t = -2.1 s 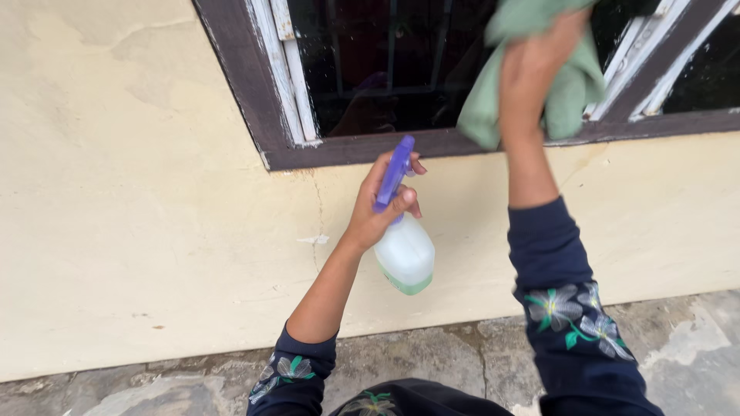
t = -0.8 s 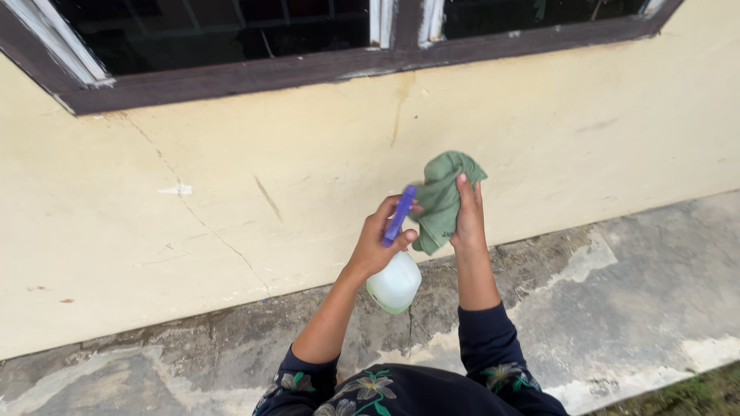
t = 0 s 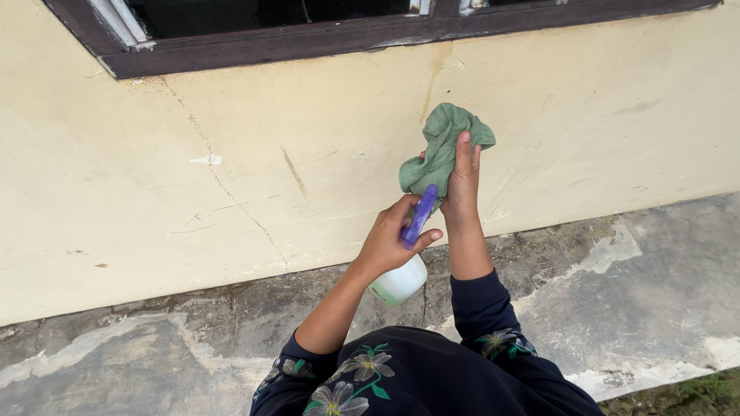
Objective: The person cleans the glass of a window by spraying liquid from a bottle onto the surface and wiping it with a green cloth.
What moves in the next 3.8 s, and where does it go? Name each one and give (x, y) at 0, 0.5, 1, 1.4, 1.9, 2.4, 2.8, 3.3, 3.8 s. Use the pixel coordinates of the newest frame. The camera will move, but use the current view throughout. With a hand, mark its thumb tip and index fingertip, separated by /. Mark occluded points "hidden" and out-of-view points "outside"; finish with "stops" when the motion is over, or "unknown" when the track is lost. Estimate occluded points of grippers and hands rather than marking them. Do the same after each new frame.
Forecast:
white spray bottle with purple trigger: (402, 272) (395, 264) (408, 241) (442, 203) (478, 174) (514, 140) (546, 86) (537, 80) (537, 84)
green cloth: (444, 148) (439, 140) (451, 136) (459, 114) outside (549, 21) outside outside outside
left hand: (443, 237)/(426, 205) (439, 233)/(421, 200) (449, 214)/(431, 183) (475, 180)/(459, 148) (481, 166)/(481, 123) (534, 126)/(519, 88) (563, 78)/(558, 33) (555, 73)/(552, 28) (557, 70)/(548, 32)
right hand: (468, 134)/(452, 127) (468, 124)/(450, 117) (477, 120)/(461, 114) (478, 99)/(473, 92) (503, 31)/(524, 10) (551, 46)/(560, 14) outside outside outside

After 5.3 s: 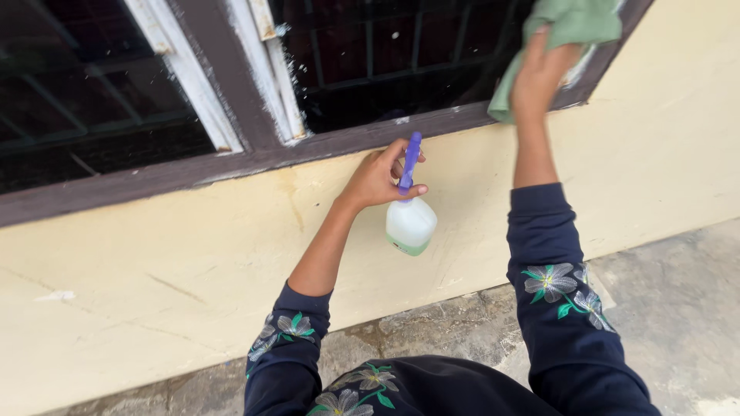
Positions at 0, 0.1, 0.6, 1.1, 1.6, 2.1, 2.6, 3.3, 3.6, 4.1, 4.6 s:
green cloth: (555, 40) (519, 45) (544, 47) (524, 53) (529, 54) (543, 44) (505, 64) (477, 73) (479, 66) (527, 43) (504, 47)
left hand: (424, 193)/(416, 154) (432, 193)/(425, 153) (435, 193)/(428, 154) (438, 191)/(430, 153) (435, 192)/(427, 153) (433, 190)/(427, 150) (434, 193)/(425, 156) (438, 191)/(430, 154) (441, 193)/(432, 155) (439, 189)/(428, 155) (436, 191)/(424, 153)
right hand: (516, 48)/(536, 29) (507, 56)/(528, 29) (513, 64)/(550, 37) (504, 69)/(535, 41) (507, 76)/(549, 45) (517, 42)/(538, 28) (499, 83)/(528, 50) (485, 82)/(520, 41) (482, 81)/(517, 40) (500, 63)/(519, 53) (479, 61)/(508, 53)

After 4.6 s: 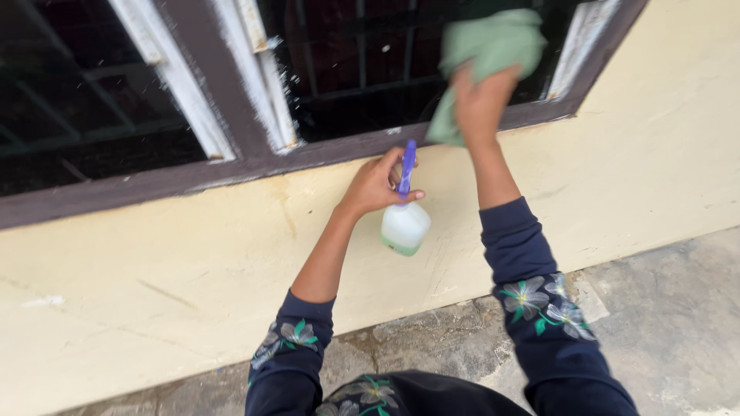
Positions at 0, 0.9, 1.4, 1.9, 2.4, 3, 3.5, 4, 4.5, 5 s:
white spray bottle with purple trigger: (406, 213) (325, 231) stops
green cloth: (488, 60) (392, 74) (326, 102) (311, 88) (311, 110) (351, 88) (365, 100) (381, 87) (362, 106) (361, 81)
left hand: (421, 200)/(410, 163) (334, 205)/(321, 173) stops
right hand: (464, 73)/(492, 65) (367, 109)/(377, 88) (332, 134)/(329, 108) (306, 115)/(318, 93) (327, 141)/(337, 126) (344, 120)/(348, 82) (365, 128)/(381, 99) (362, 111)/(375, 80) (364, 132)/(378, 106) (342, 104)/(355, 88)

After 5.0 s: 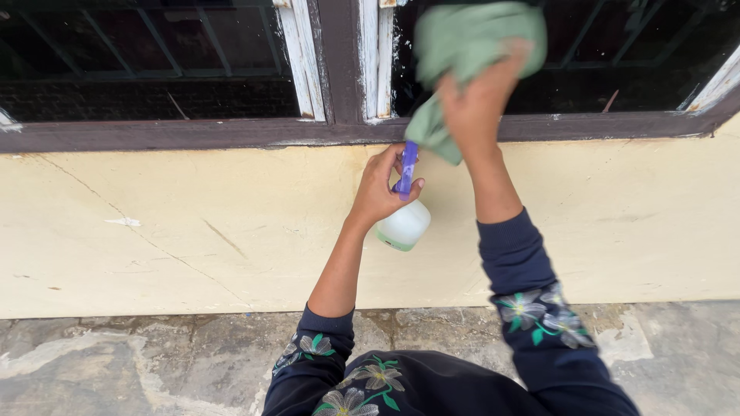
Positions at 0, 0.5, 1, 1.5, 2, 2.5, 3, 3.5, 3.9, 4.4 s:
white spray bottle with purple trigger: (404, 209) (403, 212) (402, 209) (400, 209) (402, 209) (407, 210) (405, 209) (407, 209) (415, 207) (492, 207)
green cloth: (472, 60) (442, 62) (417, 79) (471, 66) (429, 85) (425, 86) (460, 59) (434, 87) (494, 107) (614, 82)
left hand: (421, 184)/(413, 151) (420, 186)/(412, 155) (420, 184)/(413, 150) (419, 186)/(410, 155) (420, 184)/(411, 154) (424, 186)/(414, 156) (423, 187)/(414, 157) (423, 185)/(414, 154) (436, 182)/(428, 151) (519, 194)/(519, 155)
right hand: (444, 81)/(462, 67) (419, 91)/(429, 58) (421, 105)/(437, 71) (432, 93)/(454, 60) (420, 111)/(433, 83) (424, 107)/(440, 89) (433, 91)/(451, 74) (437, 112)/(460, 83) (498, 127)/(523, 101) (593, 103)/(645, 70)

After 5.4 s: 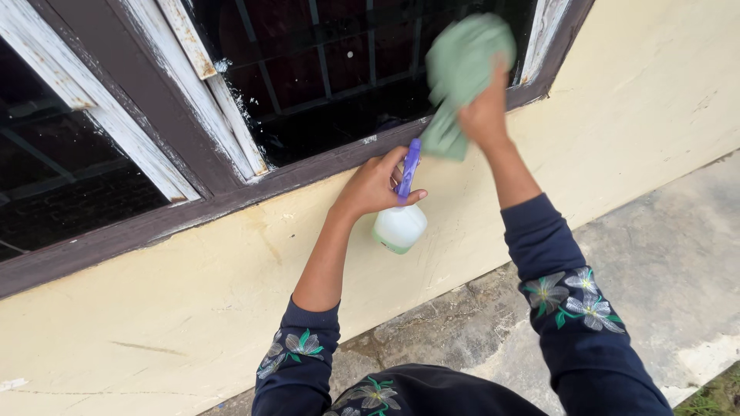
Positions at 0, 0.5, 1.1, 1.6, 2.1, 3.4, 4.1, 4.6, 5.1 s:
white spray bottle with purple trigger: (401, 214) (401, 211) (402, 209) (402, 210) (400, 212) (404, 212) (402, 213) (399, 212) (381, 221)
green cloth: (465, 74) (493, 57) (484, 57) (457, 62) (480, 61) (453, 73) (435, 79) (508, 62) (440, 72)
left hand: (425, 199)/(414, 162) (426, 196)/(414, 158) (424, 192)/(413, 154) (423, 194)/(412, 157) (423, 194)/(412, 159) (427, 194)/(417, 158) (424, 196)/(414, 161) (422, 194)/(411, 159) (395, 197)/(380, 163)
right hand: (456, 89)/(471, 51) (475, 53)/(489, 30) (471, 48)/(493, 17) (462, 65)/(486, 22) (470, 60)/(489, 31) (457, 76)/(478, 34) (448, 81)/(475, 36) (477, 71)/(489, 48) (427, 94)/(446, 62)

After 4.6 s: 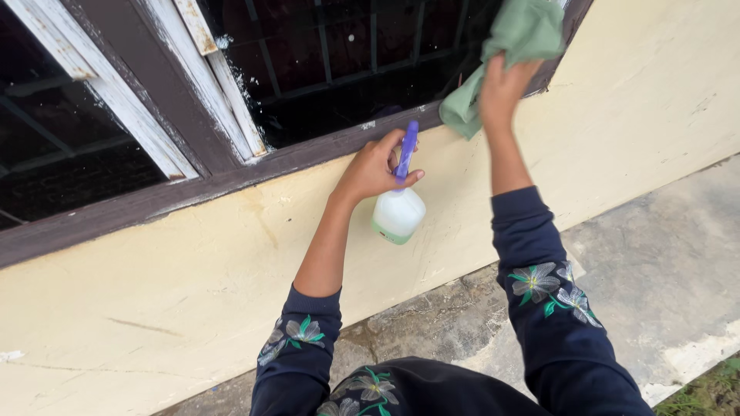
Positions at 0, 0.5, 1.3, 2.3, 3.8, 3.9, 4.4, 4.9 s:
white spray bottle with purple trigger: (399, 199) (381, 207) (308, 237) (306, 241) stops
green cloth: (511, 52) (443, 60) (331, 90) (263, 95) (411, 71) (358, 119) (401, 83) (429, 62)
left hand: (422, 181)/(413, 146) (395, 183)/(381, 148) (312, 204)/(298, 172) (319, 211)/(305, 185) stops
right hand: (480, 61)/(494, 38) (430, 82)/(450, 51) (337, 112)/(359, 77) (270, 122)/(271, 95) (387, 87)/(415, 60) (374, 123)/(392, 78) (389, 101)/(413, 71) (416, 74)/(448, 43)

